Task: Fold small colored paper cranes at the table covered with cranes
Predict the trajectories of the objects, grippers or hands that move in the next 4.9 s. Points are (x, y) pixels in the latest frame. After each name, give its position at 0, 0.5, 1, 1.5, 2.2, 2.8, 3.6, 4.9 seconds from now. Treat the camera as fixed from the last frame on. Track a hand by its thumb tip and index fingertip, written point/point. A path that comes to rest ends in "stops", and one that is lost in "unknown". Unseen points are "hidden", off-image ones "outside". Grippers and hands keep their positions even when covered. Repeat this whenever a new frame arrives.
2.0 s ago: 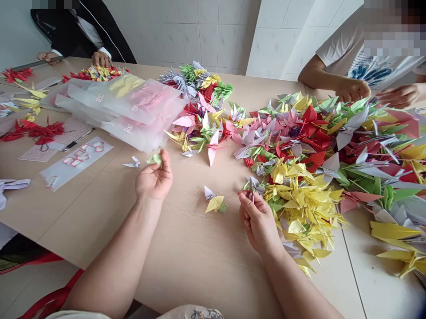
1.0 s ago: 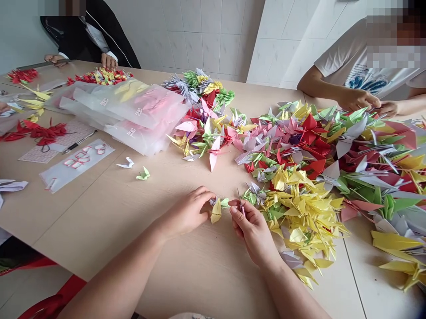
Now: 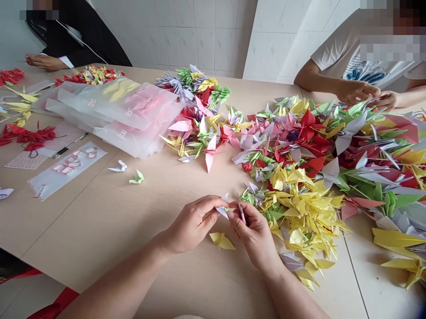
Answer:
lavender paper crane: (222, 210) (219, 196) (218, 200) (219, 202) (220, 203) (220, 202) (220, 203) (224, 210)
small metal thread snips: (241, 210) (241, 202) (233, 211) (228, 213) (229, 214) (229, 213) (228, 215) (242, 210)
left hand: (217, 212)/(230, 209) (213, 199)/(216, 198) (214, 199)/(217, 197) (213, 199)/(218, 199) (214, 199)/(219, 200) (215, 199)/(219, 200) (215, 200)/(220, 200) (221, 207)/(226, 208)
right hand: (229, 211)/(227, 211) (238, 209)/(233, 204) (229, 214)/(222, 212) (223, 218)/(220, 220) (224, 219)/(218, 219) (225, 216)/(218, 213) (224, 217)/(219, 217) (228, 210)/(228, 216)

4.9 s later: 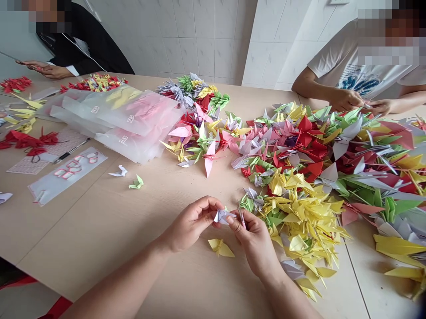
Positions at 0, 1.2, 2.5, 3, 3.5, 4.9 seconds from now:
lavender paper crane: (223, 216) (225, 215) (221, 208) (182, 167) (127, 181) (127, 181)
small metal thread snips: (241, 215) (248, 210) (253, 207) (253, 205) (252, 207) (234, 220)
left hand: (220, 213)/(225, 214) (217, 211)/(217, 203) (209, 201)/(210, 194) (181, 183)/(183, 176) (215, 208)/(217, 198) (224, 216)/(222, 220)
right hand: (227, 216)/(228, 222) (236, 213)/(240, 224) (238, 210)/(242, 220) (240, 210)/(239, 217) (238, 210)/(239, 219) (223, 224)/(231, 219)

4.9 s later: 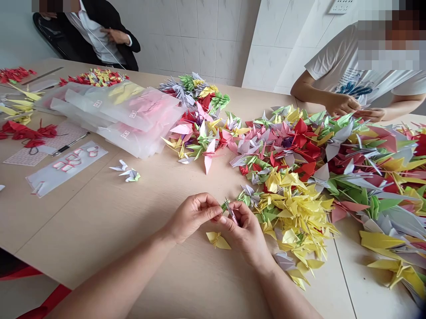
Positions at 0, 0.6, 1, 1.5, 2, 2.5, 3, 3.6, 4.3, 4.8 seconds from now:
light green paper crane: (224, 206) (221, 209) (221, 209) (222, 218) (222, 216) (221, 215) (220, 214) (220, 209) (220, 211) (216, 205)
small metal thread snips: (232, 213) (241, 206) (238, 207) (236, 209) (241, 209) (241, 208) (241, 208) (238, 204) (232, 207) (231, 199)
left hand: (222, 209)/(220, 213) (217, 202)/(215, 210) (223, 208)/(220, 211) (220, 212)/(214, 212) (216, 207)/(215, 200) (213, 205)/(214, 197) (213, 205)/(214, 196) (212, 200)/(214, 191) (217, 200)/(219, 206) (211, 196)/(209, 200)
right hand: (221, 216)/(228, 212) (231, 207)/(235, 221) (228, 209)/(235, 223) (226, 215)/(230, 228) (229, 216)/(234, 225) (229, 215)/(233, 227) (228, 215)/(233, 227) (227, 212)/(232, 225) (227, 212)/(231, 219) (222, 206)/(228, 214)

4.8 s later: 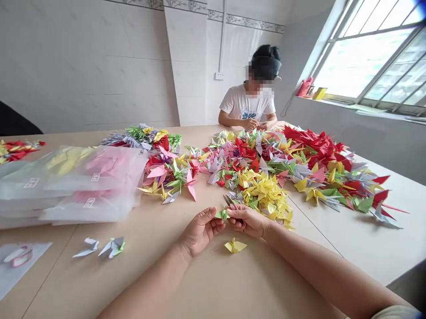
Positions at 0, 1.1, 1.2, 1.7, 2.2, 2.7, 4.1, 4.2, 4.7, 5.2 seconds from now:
light green paper crane: (223, 214) (227, 214) (226, 213) (217, 200) (222, 204) (221, 202) (218, 204) (217, 204) (222, 210) (224, 213)
left hand: (217, 209)/(216, 214) (223, 219)/(227, 218) (224, 219)/(226, 220) (216, 204)/(213, 206) (221, 208)/(218, 211) (221, 207)/(216, 211) (219, 206)/(219, 209) (217, 204)/(218, 208) (220, 208)/(222, 210) (224, 212)/(224, 214)
right hand: (228, 211)/(234, 216) (226, 207)/(233, 213) (226, 207)/(233, 214) (234, 196)/(222, 196) (229, 203)/(229, 215) (231, 199)/(234, 211) (228, 205)/(219, 206) (230, 204)/(220, 204) (228, 207)/(229, 212) (227, 208)/(233, 216)

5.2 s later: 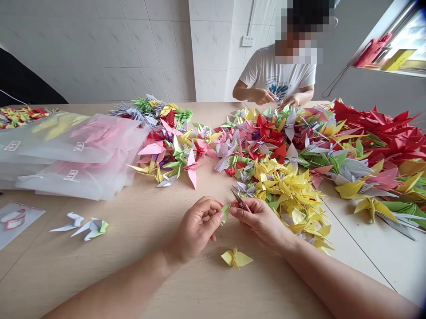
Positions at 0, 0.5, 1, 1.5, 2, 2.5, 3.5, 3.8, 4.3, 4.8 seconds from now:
light green paper crane: (225, 214) (226, 212) (225, 216) (219, 208) (219, 213) (217, 202) (215, 194) (220, 199) stops
small metal thread snips: (240, 201) (240, 202) (240, 204) (228, 213) (229, 201) (239, 191) (238, 209) (233, 209) (231, 198) (249, 188)
left hand: (224, 213)/(226, 215) (227, 216)/(230, 222) (232, 220)/(234, 227) (223, 211)/(227, 217) (222, 217)/(227, 219) (216, 200)/(223, 197) (212, 199)/(217, 193) (217, 202)/(220, 202) (219, 204)/(217, 211) (219, 203)/(216, 208)
right hand: (230, 208)/(238, 220) (229, 210)/(236, 219) (229, 209)/(235, 219) (232, 214)/(215, 204) (237, 198)/(233, 217) (236, 199)/(230, 199) (241, 202)/(225, 189) (235, 207)/(223, 208) (237, 198)/(238, 215) (251, 183)/(241, 191)

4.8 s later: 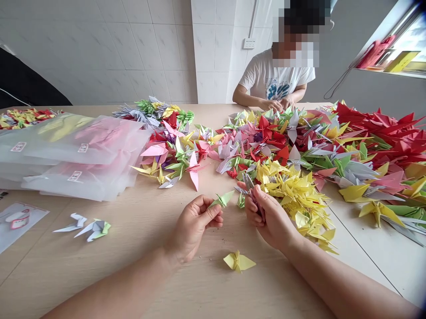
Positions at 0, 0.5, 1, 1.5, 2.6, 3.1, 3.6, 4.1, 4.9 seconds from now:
light green paper crane: (223, 199) (228, 212) (225, 211) (228, 217) (212, 196) (215, 199) (214, 200) (213, 201) (219, 203)
small metal thread snips: (252, 191) (246, 196) (246, 199) (243, 201) (231, 204) (229, 207) stops
left hand: (222, 205)/(219, 210) (221, 213)/(223, 211) (224, 210)/(225, 205) (226, 216)/(223, 210) (212, 197)/(210, 192) (214, 200)/(215, 196) (214, 201)/(216, 197) stops
right hand: (254, 185)/(244, 194) (239, 204)/(238, 214) (233, 210)/(236, 207) (232, 214)/(231, 208) (232, 207)/(225, 201) (231, 209)/(224, 203) (231, 211)/(224, 205) (230, 209)/(223, 203) (231, 208)/(223, 201)

